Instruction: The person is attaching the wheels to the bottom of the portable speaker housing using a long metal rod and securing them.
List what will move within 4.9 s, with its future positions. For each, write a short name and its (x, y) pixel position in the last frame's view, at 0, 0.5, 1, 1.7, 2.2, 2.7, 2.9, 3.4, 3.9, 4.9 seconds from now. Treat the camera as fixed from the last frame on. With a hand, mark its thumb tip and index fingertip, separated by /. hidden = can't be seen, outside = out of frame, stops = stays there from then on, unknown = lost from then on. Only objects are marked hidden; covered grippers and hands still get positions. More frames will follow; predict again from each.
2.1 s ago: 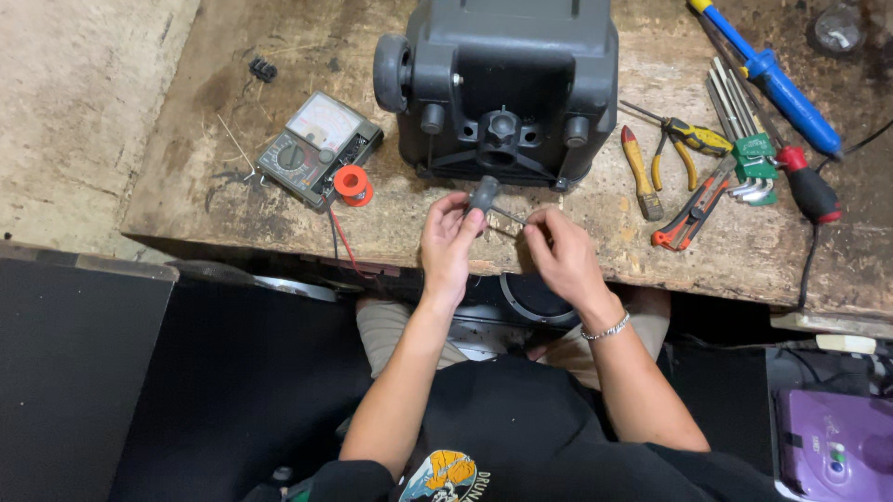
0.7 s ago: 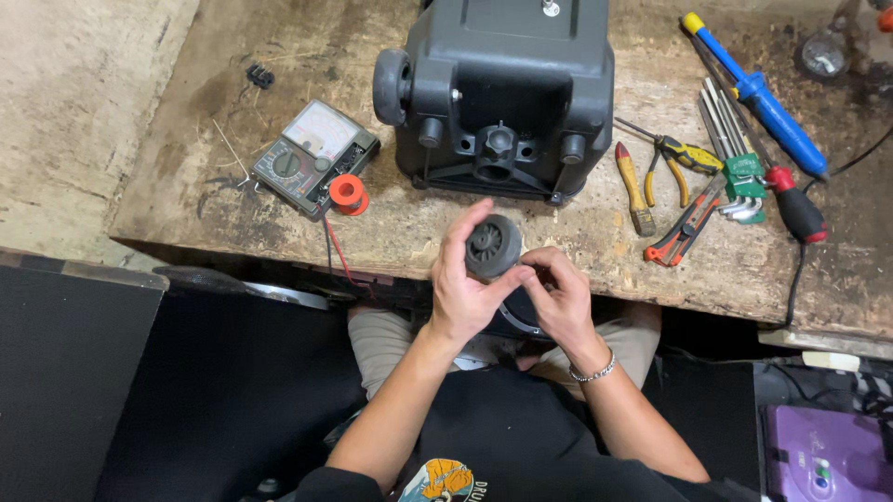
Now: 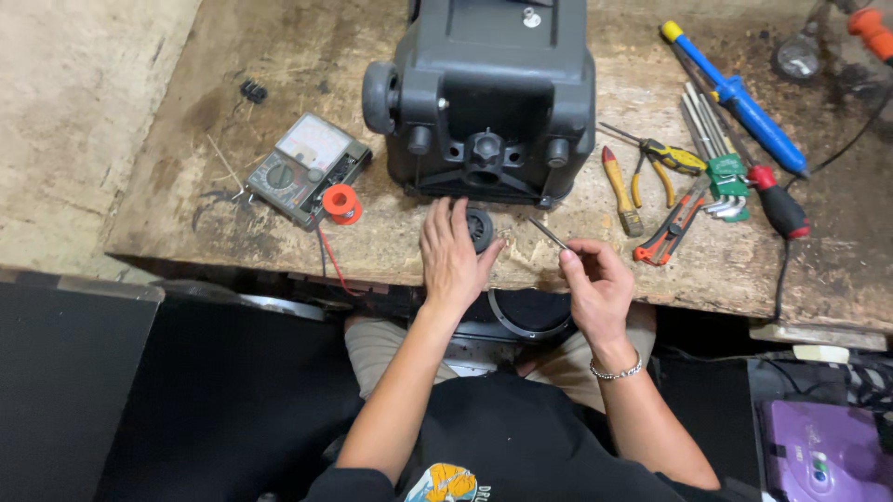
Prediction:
metal axle rod: (550, 236) (530, 255) (494, 243) (449, 256) (487, 254) (514, 249) (521, 239) (539, 232) (526, 230) (524, 227)
orange and black utility knife: (671, 226) (671, 226) (671, 226) (671, 226) (671, 226) (671, 226) (674, 229) (586, 250) (571, 251) (546, 254)
left hand: (502, 243)/(463, 200) (523, 259)/(524, 254) (493, 248)/(485, 247) (435, 243)/(465, 259) (494, 272)/(499, 268) (510, 261)/(514, 263) (525, 256)/(523, 250) (531, 248)/(535, 259) (519, 245)/(522, 243) (513, 241)/(515, 243)
right hand: (565, 253)/(568, 247) (532, 256)/(535, 253) (544, 258)/(531, 241) (552, 244)/(551, 244) (653, 175)/(665, 154) (697, 181)/(720, 153) (650, 206)/(700, 179) (565, 269)/(563, 234) (548, 265)/(540, 237) (526, 267)/(520, 243)

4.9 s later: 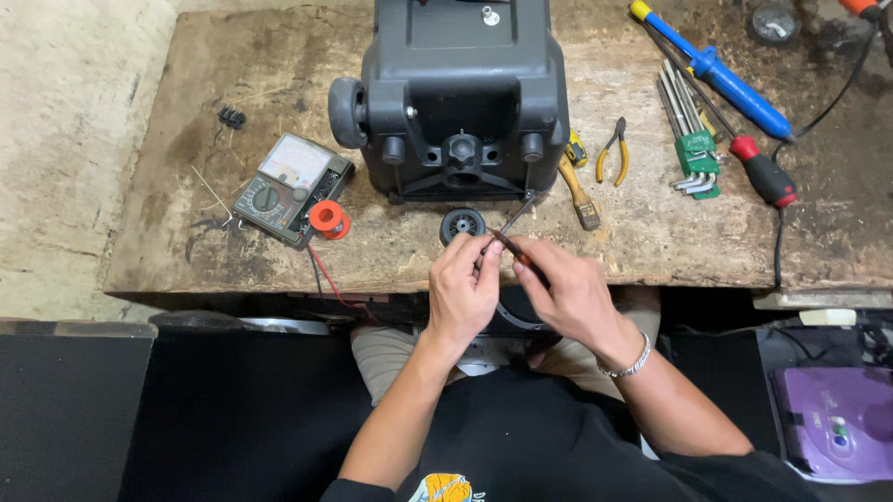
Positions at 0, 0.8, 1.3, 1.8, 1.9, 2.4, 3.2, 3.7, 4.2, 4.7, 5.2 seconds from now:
metal axle rod: (507, 226) (495, 229) (496, 227) (498, 230) (494, 231) (494, 232) (512, 225) (510, 199) (520, 190) (531, 191) (531, 193)
orange and black utility knife: (520, 255) (514, 257) (511, 258) (514, 261) (531, 249) (526, 250) (545, 250) (543, 227) (567, 209) (592, 191) (613, 186)
left hand: (496, 241)/(500, 243) (486, 245)/(490, 239) (488, 243)/(491, 238) (488, 246)/(491, 241) (486, 247)/(488, 242) (489, 245)/(491, 242) (505, 238)/(510, 242) (499, 218)/(510, 226) (513, 203)/(532, 228) (525, 208)/(537, 218) (521, 212)/(532, 224)
right hand: (514, 266)/(505, 243) (516, 256)/(507, 236) (506, 268)/(500, 245) (514, 267)/(505, 247) (524, 250)/(521, 230) (519, 252)/(514, 232) (526, 245)/(521, 229) (523, 223)/(519, 209) (545, 204)/(542, 191) (557, 200)/(558, 184) (562, 198)/(556, 186)

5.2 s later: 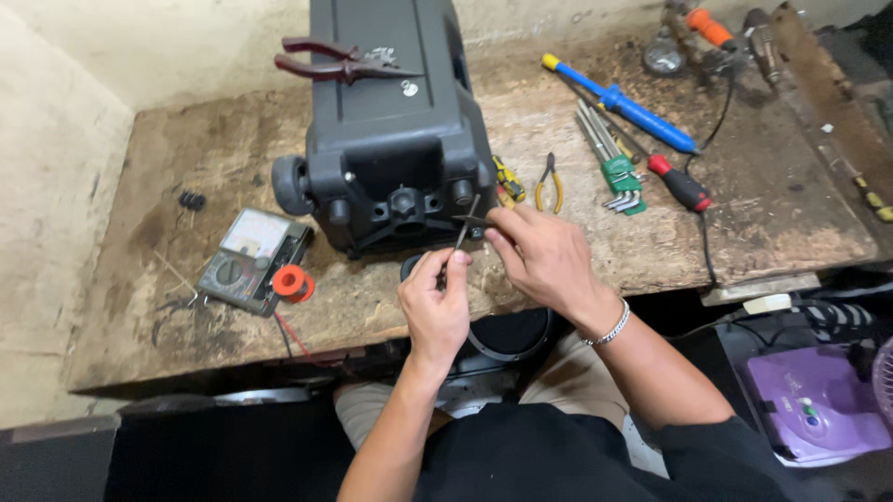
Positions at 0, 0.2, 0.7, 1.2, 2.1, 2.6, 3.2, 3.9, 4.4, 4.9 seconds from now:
orange and black utility knife: (487, 224) (484, 231) (474, 235) (468, 231) (468, 229) (468, 228) (472, 205) (485, 194) (483, 193) (496, 179)
left hand: (457, 251)/(469, 261) (458, 249)/(472, 257) (458, 243)/(470, 252) (452, 244)/(466, 256) (447, 243)/(465, 261) (453, 241)/(470, 261) (445, 235)/(456, 258) (442, 236)/(445, 263) stops
right hand: (491, 233)/(486, 224) (491, 239)/(483, 230) (477, 243)/(471, 230) (477, 239)/(472, 233) (487, 222)/(479, 217) (477, 238)/(470, 232) (478, 217)/(482, 211) (491, 208)/(490, 195) (487, 207)/(490, 197) (499, 196)/(499, 183)

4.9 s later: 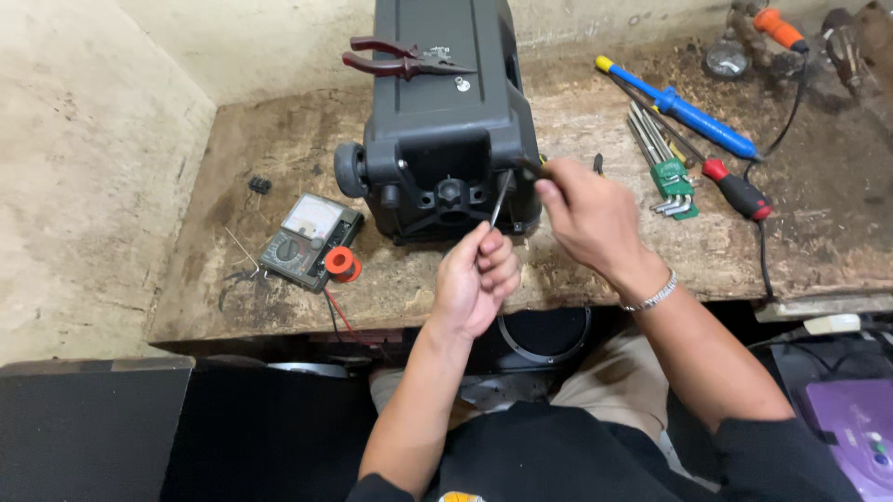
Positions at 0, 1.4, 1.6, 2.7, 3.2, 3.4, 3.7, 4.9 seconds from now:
orange and black utility knife: (540, 172) (580, 213) (581, 210) (578, 196) (573, 201) (569, 204) (571, 200) (567, 182)
left hand: (486, 223)/(485, 250) (499, 237)/(514, 250) (502, 236)/(518, 249) (489, 230)/(504, 247) (492, 228)/(509, 246) (490, 230)/(507, 246) (486, 227)/(503, 248) (486, 231)/(495, 251)
right hand: (542, 188)/(543, 176) (529, 214)/(526, 211) (530, 205)/(530, 201) (528, 200)/(531, 197) (511, 205)/(521, 208) (520, 198)/(531, 202) (518, 210)/(523, 210) (514, 181)/(522, 179)

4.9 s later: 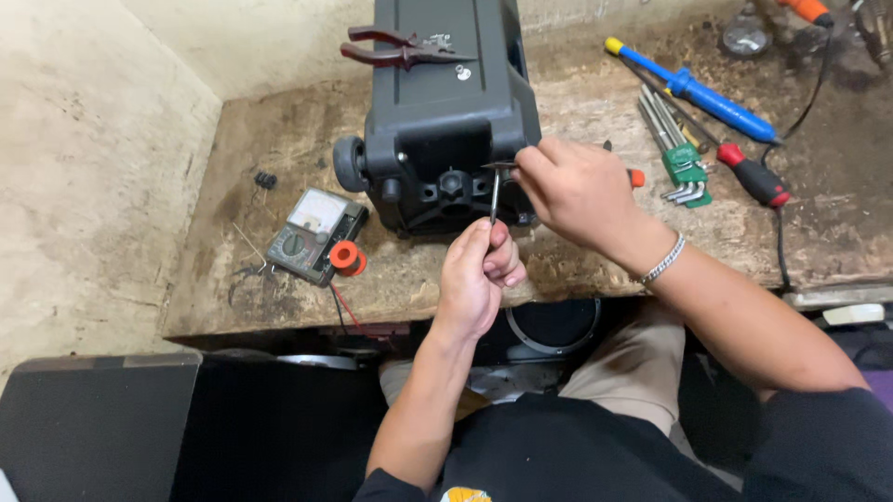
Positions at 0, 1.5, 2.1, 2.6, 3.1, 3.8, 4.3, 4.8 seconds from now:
metal axle rod: (494, 206) (494, 203) (495, 207) (520, 207) (504, 206) (497, 203) (499, 211) (503, 209)
orange and black utility knife: (572, 172) (571, 179) (557, 191) (559, 168) (578, 205) (561, 208) (578, 199) (593, 189)
left hand: (490, 223)/(498, 243) (486, 222)/(483, 239) (486, 226)/(480, 244) (515, 227)/(532, 229) (500, 227)/(519, 232) (494, 221)/(512, 226) (497, 227)/(513, 233) (499, 228)/(516, 234)
right hand: (517, 171)/(526, 169) (517, 174)/(530, 176) (523, 195)/(522, 168) (530, 174)/(531, 156) (526, 205)/(527, 205) (507, 209)/(520, 209) (526, 196)/(533, 201) (534, 189)/(550, 196)

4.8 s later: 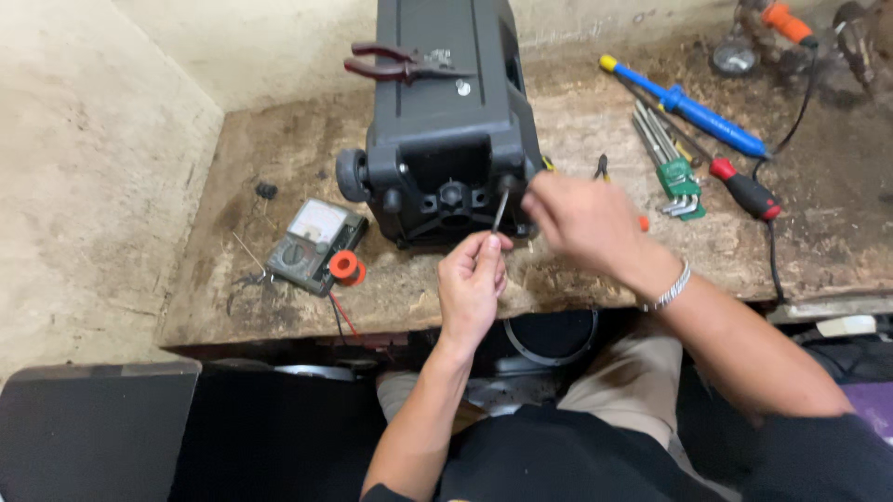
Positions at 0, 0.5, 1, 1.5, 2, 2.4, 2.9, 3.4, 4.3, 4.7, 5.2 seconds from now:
orange and black utility knife: (586, 202) (578, 201) (578, 202) (572, 193) (578, 194) (564, 211) (575, 210) (587, 211) (604, 158) stops
yellow paintbrush with red tip: hidden hidden hidden hidden hidden hidden hidden hidden (622, 215) (565, 229) (551, 239)
left hand: (494, 240)/(511, 246) (488, 242)/(505, 244) (491, 241)/(507, 246) (484, 238)/(500, 247) (490, 241)/(505, 249) (489, 240)/(507, 246) (499, 247)/(514, 254) (490, 245)/(507, 251) (487, 236)/(498, 236) (493, 230)/(500, 227) (507, 236)/(506, 226)
right hand: (528, 202)/(544, 209) (525, 194)/(542, 199) (523, 194)/(539, 199) (516, 192)/(534, 192) (522, 193)/(538, 194) (511, 220)/(522, 220) (520, 210)/(532, 213) (535, 202)/(545, 205) (577, 209)/(593, 196) (533, 218)/(530, 205) (524, 231)/(513, 221)

